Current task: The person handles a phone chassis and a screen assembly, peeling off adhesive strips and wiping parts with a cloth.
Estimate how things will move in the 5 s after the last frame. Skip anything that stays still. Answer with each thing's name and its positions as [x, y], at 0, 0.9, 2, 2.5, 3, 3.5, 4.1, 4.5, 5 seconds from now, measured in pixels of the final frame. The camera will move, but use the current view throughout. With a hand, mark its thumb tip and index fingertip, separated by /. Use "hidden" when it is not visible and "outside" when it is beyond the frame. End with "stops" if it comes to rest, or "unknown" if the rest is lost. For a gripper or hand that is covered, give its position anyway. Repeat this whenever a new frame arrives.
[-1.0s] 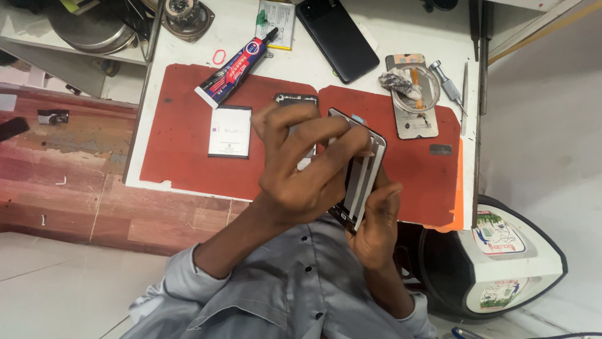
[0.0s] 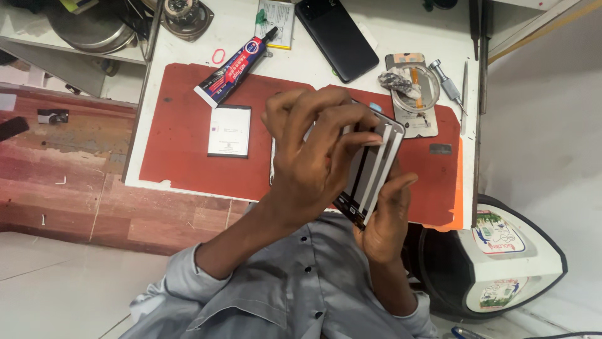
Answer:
phone screen assembly with black and white striped back: [369, 169] [381, 141] [370, 163] [372, 163] [366, 168] [368, 167] [369, 174] [366, 174] [387, 141]
left hand: [366, 138]/[369, 133] [449, 322]/[471, 303] [390, 154]/[385, 133] [388, 159]/[385, 141] [381, 167]/[381, 145] [389, 174]/[380, 154] [396, 157]/[394, 137] [378, 146]/[378, 139] [405, 217]/[419, 208]
right hand: [414, 182]/[374, 150] [431, 132]/[382, 104] [412, 175]/[370, 161] [408, 190]/[381, 147] [399, 200]/[356, 163] [400, 199]/[369, 163] [385, 202]/[371, 171] [362, 203]/[367, 187] [435, 150]/[374, 130]

